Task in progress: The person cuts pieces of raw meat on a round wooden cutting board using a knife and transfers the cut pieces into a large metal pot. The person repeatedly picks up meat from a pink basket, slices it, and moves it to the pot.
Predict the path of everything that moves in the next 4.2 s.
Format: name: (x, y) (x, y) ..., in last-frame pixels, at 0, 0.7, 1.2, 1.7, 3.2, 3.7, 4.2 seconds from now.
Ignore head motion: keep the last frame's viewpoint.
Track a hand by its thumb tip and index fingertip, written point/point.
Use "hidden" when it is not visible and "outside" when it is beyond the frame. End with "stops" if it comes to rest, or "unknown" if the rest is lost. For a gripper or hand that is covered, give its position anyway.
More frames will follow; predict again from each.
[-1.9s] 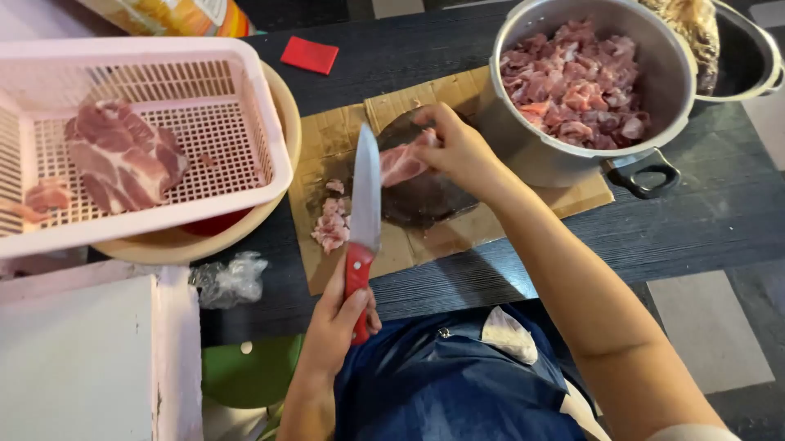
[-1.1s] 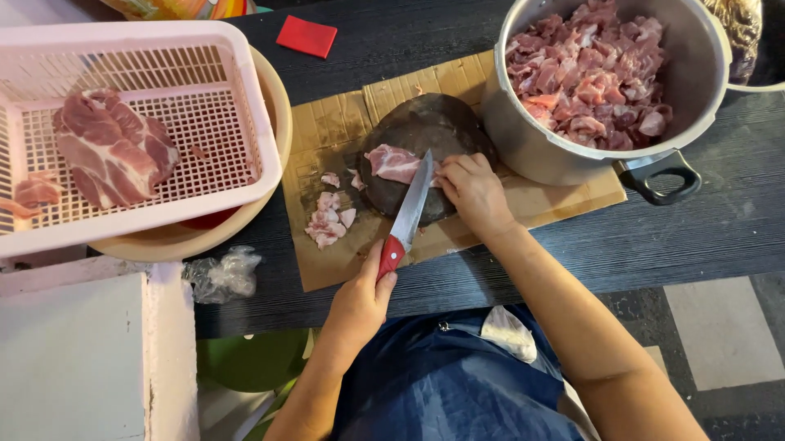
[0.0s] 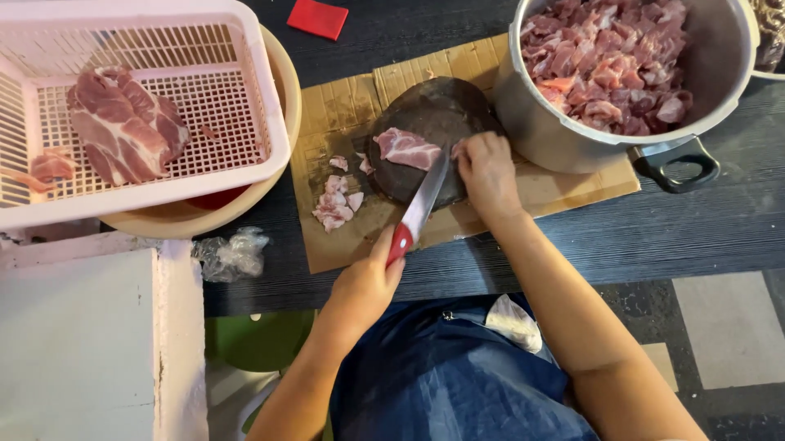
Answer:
red-handled kitchen knife: (417, 213) (404, 196) (407, 198) (410, 192) (376, 213) (389, 194) (399, 184)
small slice of raw meat: (407, 148) (400, 146) (401, 145) (401, 147) (391, 156) (390, 146) (396, 146)
left hand: (402, 262)/(391, 227) (393, 243)/(383, 211) (395, 250)/(383, 215) (401, 247)/(389, 209) (363, 270)/(359, 228) (380, 243)/(371, 211) (389, 229)/(380, 197)
right hand: (459, 153)/(465, 153) (433, 164)/(435, 159) (435, 163)/(438, 157) (436, 165)/(440, 157) (610, 35)/outside (423, 166)/(425, 155) (429, 167)/(431, 163)

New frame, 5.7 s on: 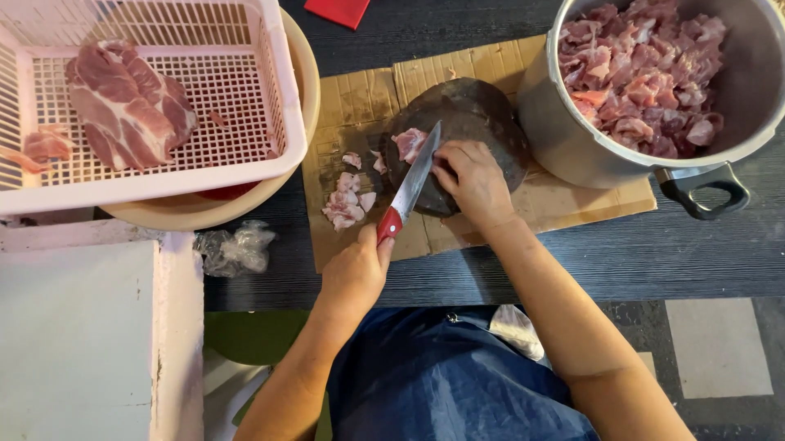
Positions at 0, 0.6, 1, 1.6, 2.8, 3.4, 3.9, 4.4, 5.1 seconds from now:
red-handled kitchen knife: (405, 197) (420, 180) (418, 182) (420, 187) (390, 178) (383, 189) (439, 170) (473, 187) (610, 83)
small slice of raw meat: (412, 145) (418, 141) (418, 141) (417, 143) (415, 146) (424, 150) (430, 152) stops
left hand: (392, 241)/(377, 232) (410, 228)/(390, 217) (411, 229)/(390, 216) (412, 236)/(392, 228) (379, 222)/(361, 209) (370, 232)/(352, 221) (425, 214)/(400, 211) (457, 245)/(458, 219) (539, 139)/(568, 98)
right hand: (433, 167)/(437, 154) (442, 164)/(452, 143) (439, 163)/(445, 149) (444, 154)/(449, 146) (423, 162)/(427, 157) (426, 173)/(429, 168) (431, 194)/(430, 187) (681, 101)/(695, 98) (690, 93)/(699, 109)

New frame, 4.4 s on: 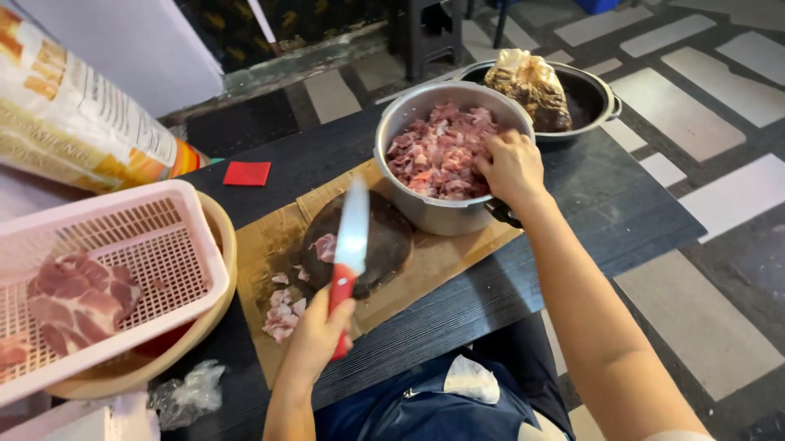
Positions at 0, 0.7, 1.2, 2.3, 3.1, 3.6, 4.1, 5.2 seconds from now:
red-handled kitchen knife: (348, 257) (409, 163) (371, 232) (415, 196) (370, 162) (381, 166) (404, 187) (404, 213)
left hand: (348, 302)/(351, 285) (382, 210)/(388, 180) (338, 283)/(348, 259) (379, 221)/(390, 201) (342, 203)/(351, 173) (354, 216)/(362, 181) (380, 240)/(388, 205) (383, 269)/(387, 229)

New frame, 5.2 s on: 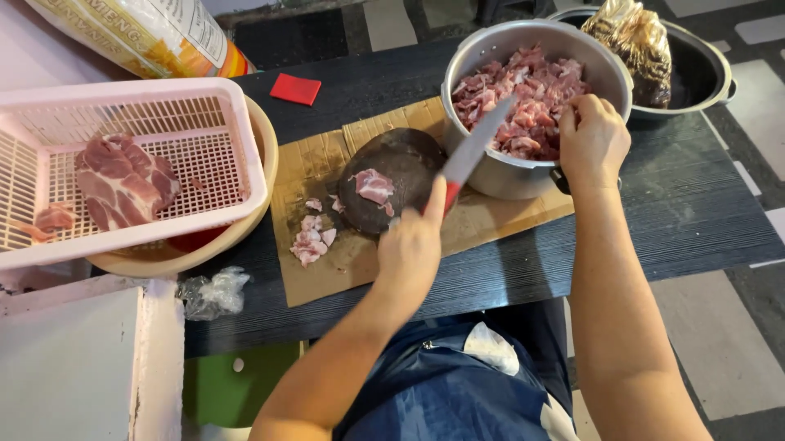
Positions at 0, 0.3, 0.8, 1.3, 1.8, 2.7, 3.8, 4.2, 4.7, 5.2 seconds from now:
red-handled kitchen knife: (461, 165) (455, 130) (467, 118) (461, 128) (449, 140) (421, 200) (441, 196) (444, 158) (445, 144) (434, 205)
left hand: (423, 220)/(439, 180) (421, 187)/(434, 146) (428, 173)/(450, 133) (418, 193)/(442, 146) (421, 209)/(431, 173) (396, 247)/(406, 203) (400, 251)/(421, 208) (406, 215)/(427, 174) (407, 201)/(426, 163) (415, 251)/(417, 223)
right hand: (566, 111)/(572, 107) (567, 110)/(572, 107) (568, 109)/(574, 107) (576, 107)/(573, 106) (557, 129)/(561, 133) (567, 109)/(565, 126) (561, 114)/(565, 119) (559, 112)/(569, 108) stops

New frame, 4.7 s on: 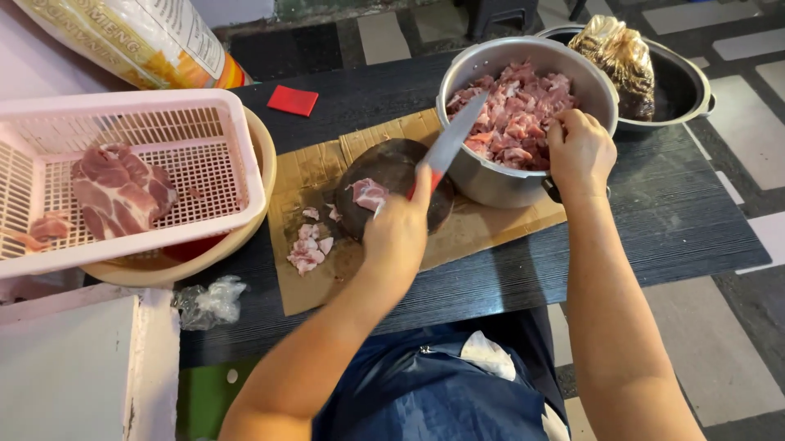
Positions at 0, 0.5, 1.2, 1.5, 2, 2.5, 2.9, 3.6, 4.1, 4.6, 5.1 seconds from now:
red-handled kitchen knife: (442, 154) (431, 214) (424, 201) (431, 199) (446, 188) (453, 171) (447, 160) (441, 184) (440, 163) (443, 147) (393, 217)
left hand: (405, 210)/(423, 173) (412, 258)/(413, 231) (411, 230)/(420, 239) (416, 230)/(422, 247) (428, 224)/(431, 237) (441, 203)/(443, 222) (432, 194)/(434, 210) (427, 217)/(434, 232) (428, 200)/(429, 217) (430, 176)/(431, 198) (392, 277)/(379, 239)

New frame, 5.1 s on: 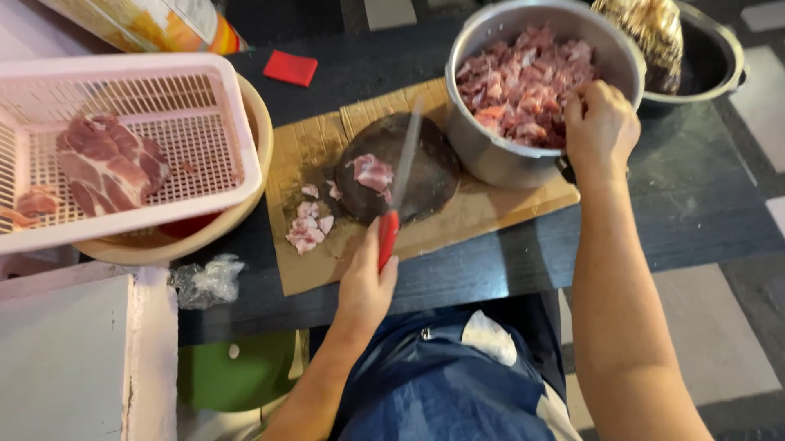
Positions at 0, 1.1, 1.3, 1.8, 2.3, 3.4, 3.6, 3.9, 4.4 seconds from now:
red-handled kitchen knife: (396, 196) (444, 154) (394, 236) (344, 235) (319, 269) (392, 200) (351, 207) (327, 214) (376, 206)
small slice of raw meat: (373, 173) (373, 173) (373, 173) (370, 174) (382, 157) (401, 178) (401, 175) (397, 189) (416, 180)
left hand: (395, 259)/(381, 219) (414, 226)/(432, 172) (370, 298)/(374, 244) (339, 271)/(350, 264) (322, 312)/(322, 295) (379, 237)/(373, 209) (342, 251)/(336, 224) (323, 257)/(316, 235) (369, 247)/(362, 219)
right hand: (570, 102)/(579, 100) (583, 101)/(579, 103) (585, 93)/(579, 98) (375, 172)/(378, 148) (384, 163)/(390, 144) (424, 185)/(425, 182) (425, 174)/(427, 163) (395, 195)/(398, 180) (422, 182)/(434, 177)

